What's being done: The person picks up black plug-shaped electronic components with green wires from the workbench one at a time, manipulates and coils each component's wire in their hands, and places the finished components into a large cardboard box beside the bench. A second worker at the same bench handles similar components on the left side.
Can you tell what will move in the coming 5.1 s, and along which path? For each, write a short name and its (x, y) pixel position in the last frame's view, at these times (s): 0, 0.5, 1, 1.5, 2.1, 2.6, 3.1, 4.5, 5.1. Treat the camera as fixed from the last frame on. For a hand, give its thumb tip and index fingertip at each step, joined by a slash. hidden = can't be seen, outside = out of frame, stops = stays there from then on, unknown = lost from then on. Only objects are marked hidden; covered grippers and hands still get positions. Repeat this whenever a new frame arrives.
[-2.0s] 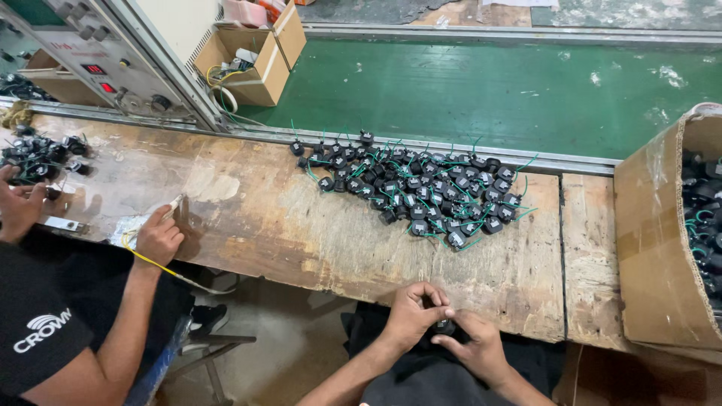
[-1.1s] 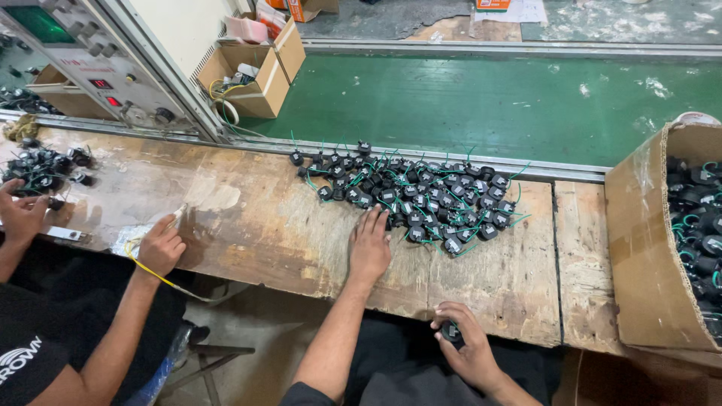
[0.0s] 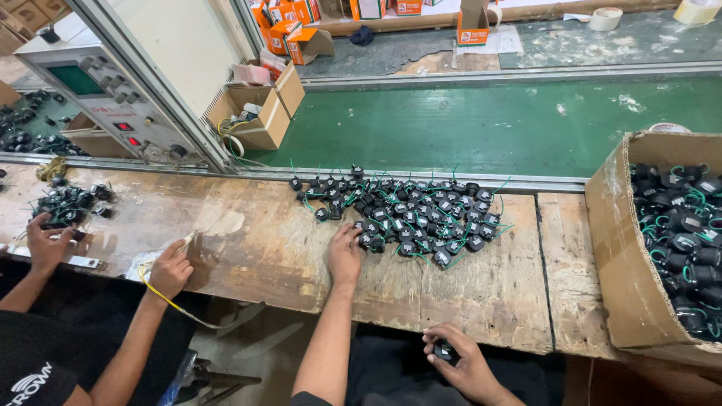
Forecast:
black component with green wire: (444, 352) (446, 337) hidden hidden hidden hidden hidden hidden hidden
black component with green wire: (362, 228) (366, 292) (409, 360) (398, 365) (395, 350) (384, 345) (386, 329) hidden hidden
black component with green wire: (365, 240) (365, 240) (365, 240) (365, 240) (365, 240) (332, 255) (372, 321) (402, 332) (425, 347)
black component with green wire: hidden hidden hidden hidden hidden hidden hidden (335, 242) (368, 314)
pile of black components with green wires: (417, 214) (392, 221) stops
left hand: (358, 232)/(360, 219) (361, 271)/(355, 264) (402, 350)/(407, 344) (390, 367)/(387, 357) (382, 337)/(382, 330) (337, 269)/(334, 256) (365, 301)/(367, 296) (338, 248)/(336, 239) (369, 308)/(368, 304)
right hand: (431, 359)/(426, 336) (427, 346)/(433, 302) (398, 366)/(398, 342) (387, 369)/(385, 351) (384, 355)/(390, 334) (372, 355)/(372, 321) (375, 340)/(378, 307) (380, 341)/(387, 332) (406, 345)/(408, 320)

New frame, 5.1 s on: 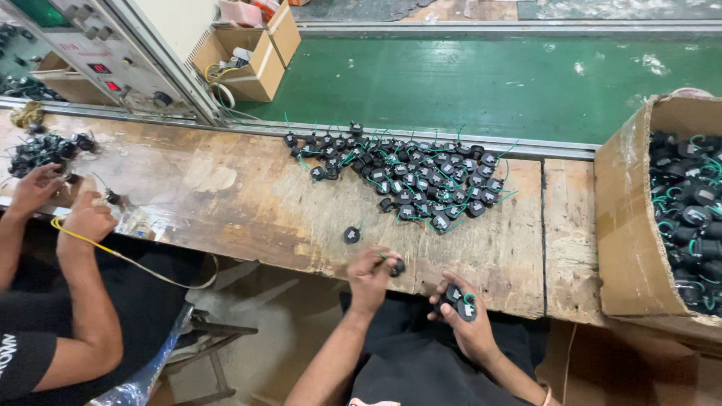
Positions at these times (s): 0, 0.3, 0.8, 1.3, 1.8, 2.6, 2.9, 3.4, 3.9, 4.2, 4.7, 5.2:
black component with green wire: (466, 309) (439, 297) (412, 295) (407, 295) (403, 277) (423, 278) (419, 286) (436, 287) (443, 271) (432, 269) stops
black component with green wire: (396, 266) (423, 287) (395, 289) (397, 282) (397, 260) (415, 267) (411, 276) (425, 276) (436, 260) (429, 257) stops
black component with green wire: (352, 235) (352, 235) (352, 235) (352, 235) (409, 289) (425, 293) (406, 302) (403, 303) (415, 281) (418, 275) (406, 277) (410, 276)
black component with green wire: (386, 205) (386, 205) (386, 205) (386, 205) (386, 205) (386, 205) (386, 205) (352, 216) (357, 244) (410, 287) (410, 285) (408, 281)
left hand: (397, 259)/(397, 254) (427, 271)/(428, 261) (395, 281)/(382, 269) (294, 223)/(266, 211) (371, 254)/(370, 247) (359, 232)/(353, 229) (354, 201)/(345, 179) (362, 212)/(354, 198) (366, 238)/(359, 231) (414, 276)/(416, 256) (405, 269)/(411, 255) (400, 266)/(400, 258)
right hand: (442, 305)/(443, 277) (413, 298)/(414, 284) (392, 302)/(397, 284) (388, 294)/(387, 274) (396, 277)/(394, 251) (404, 279)/(406, 259) (400, 287)/(399, 268) (414, 288)/(412, 268) (429, 272)/(428, 252) (419, 273)/(422, 248) (413, 268)/(419, 249) (405, 268)/(421, 246)

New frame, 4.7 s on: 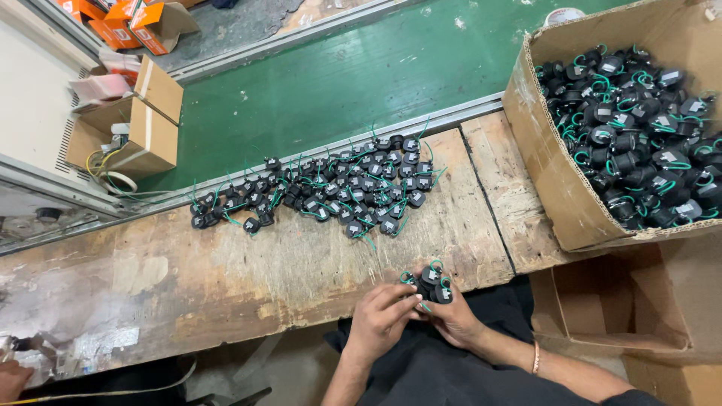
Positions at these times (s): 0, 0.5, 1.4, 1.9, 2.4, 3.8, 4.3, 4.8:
black component with green wire: (442, 293) (439, 296) (483, 265) hidden hidden hidden hidden hidden
black component with green wire: (431, 275) (432, 275) (475, 242) hidden hidden hidden hidden hidden
black component with green wire: (411, 282) (412, 279) (473, 235) hidden hidden hidden hidden hidden
black component with green wire: (421, 300) (413, 295) (451, 261) hidden hidden hidden hidden hidden
black component with green wire: (354, 229) (354, 229) (354, 229) (354, 229) (354, 229) (410, 291) stops
left hand: (415, 315)/(415, 298) (406, 307)/(403, 297) (295, 271)/(288, 266) (278, 279)/(269, 276) (288, 267)/(272, 253) (348, 295)/(352, 276) (348, 291)/(340, 288) (322, 274)/(315, 267)
right hand: (422, 302)/(418, 273) (413, 305)/(420, 270) (452, 282)/(464, 239) unknown

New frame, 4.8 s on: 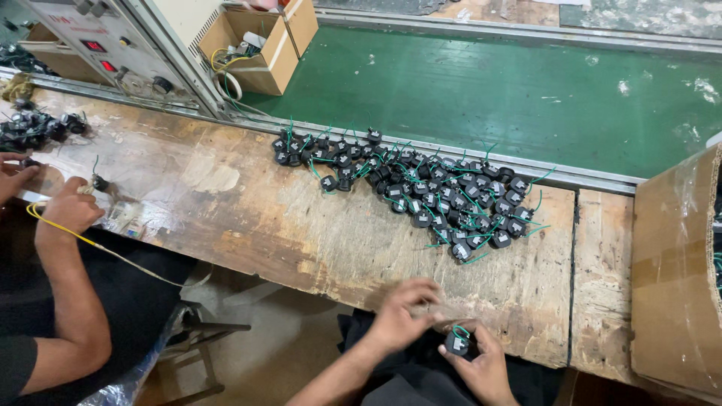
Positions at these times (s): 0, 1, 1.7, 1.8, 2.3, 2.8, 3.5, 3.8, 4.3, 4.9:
black component with green wire: (458, 342) (435, 350) (449, 356) (447, 359) (438, 355) (444, 364) (417, 381) (429, 396) (430, 405) hidden
pile of black components with green wires: (444, 195) (444, 194) (439, 208) (439, 208) (439, 208) (439, 208) (415, 218) (420, 225) stops
black component with green wire: hidden hidden hidden hidden hidden hidden (339, 305) (339, 305) (335, 320) (420, 386)
left hand: (434, 313)/(429, 300) (401, 221)/(390, 200) (316, 172)/(301, 158) (312, 160)/(293, 143) (337, 162)/(330, 142) (302, 204)/(297, 190) (308, 244)/(321, 214) (306, 289)/(313, 268) (334, 339)/(334, 331) (408, 395)/(409, 388)
right hand: (442, 350)/(453, 334) (419, 351)/(423, 326) (438, 361)/(436, 337) (437, 368)/(435, 344) (422, 364)/(420, 342) (421, 371)/(419, 354) (388, 401)/(385, 388) outside outside outside/(415, 367)

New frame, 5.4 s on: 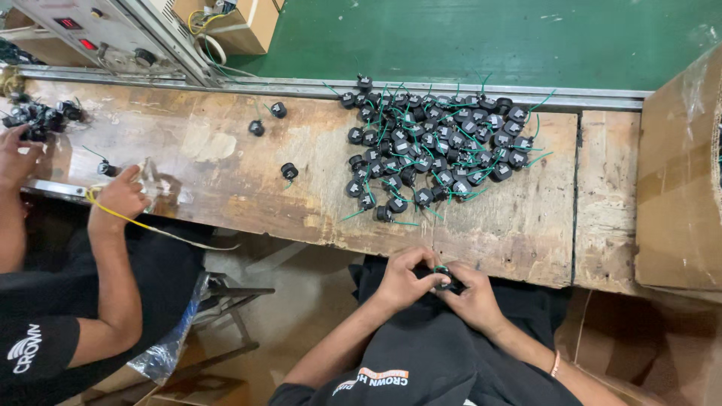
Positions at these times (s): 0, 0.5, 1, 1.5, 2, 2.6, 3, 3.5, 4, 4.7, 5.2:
black component with green wire: (367, 202) (367, 202) (366, 233) (435, 283) (455, 289) (459, 286) (451, 286) (450, 288) (465, 283) (462, 274) (461, 275)
black component with green wire: (384, 213) (384, 213) (384, 213) (384, 213) (380, 215) (374, 233) (445, 282) (439, 285) (452, 277) (459, 263) (455, 267)
black component with green wire: (354, 188) (354, 188) (354, 188) (354, 188) (354, 188) (354, 188) (354, 188) (354, 188) (346, 193) (434, 272) (431, 278)
left hand: (444, 278)/(431, 270) (343, 220)/(332, 216) (380, 242)/(378, 235) (426, 277)/(423, 270) (379, 235)/(383, 224) (371, 228)/(368, 217) (438, 260)/(437, 250) (434, 270)/(431, 261) (346, 196)/(340, 186) (425, 251)/(424, 244) (427, 269)/(414, 257)
right hand: (436, 289)/(439, 271) (434, 300)/(431, 277) (423, 293)/(434, 254) (429, 298)/(434, 275) (429, 300)/(441, 284) (429, 284)/(434, 266) (422, 290)/(427, 274) (427, 291)/(428, 269) (437, 284)/(435, 266) (437, 274)/(436, 248) (435, 279)/(435, 254)

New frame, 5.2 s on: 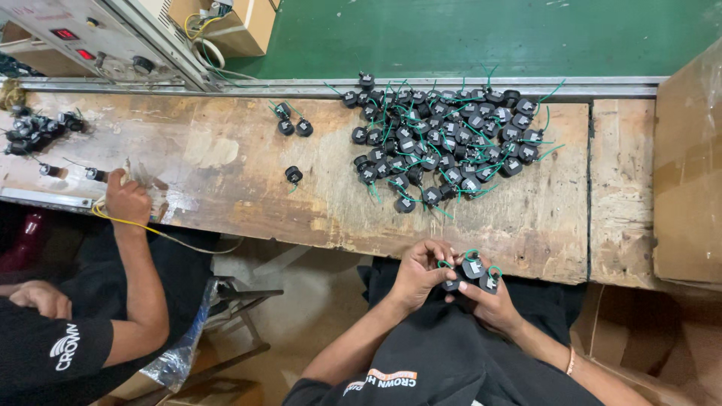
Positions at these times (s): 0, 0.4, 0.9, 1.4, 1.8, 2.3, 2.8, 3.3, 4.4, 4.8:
black component with green wire: (404, 204) (404, 204) (404, 204) (404, 204) (404, 204) (404, 204) (404, 204) (404, 204) (404, 204) (379, 218)
black component with green wire: (490, 282) (496, 285) (500, 284) (510, 272) (491, 291) (486, 288) (488, 286) (489, 283) hidden hidden
black component with green wire: (473, 267) (481, 269) (484, 269) (497, 258) (478, 274) (472, 272) (475, 270) (477, 269) hidden hidden
black component with green wire: (451, 281) (458, 280) (459, 282) (471, 266) (453, 282) (450, 277) hidden hidden hidden hidden
black component with green wire: (368, 175) (368, 175) (368, 177) (174, 268) (143, 318) (355, 290) (483, 297) (456, 291) hidden hidden
left hand: (455, 278)/(440, 265) (454, 281)/(445, 266) (364, 186)/(368, 176) (154, 262)/(162, 264) (117, 313)/(121, 313) (342, 275)/(351, 270) (490, 290)/(502, 292) (459, 279)/(462, 272) (388, 214)/(379, 200) (392, 214)/(378, 205)
right hand: (462, 287)/(461, 261) (468, 285)/(468, 260) (471, 287)/(468, 258) (483, 274)/(480, 244) (466, 291)/(464, 264) (463, 289)/(460, 258) (486, 291)/(476, 265) (466, 284)/(460, 258) unknown

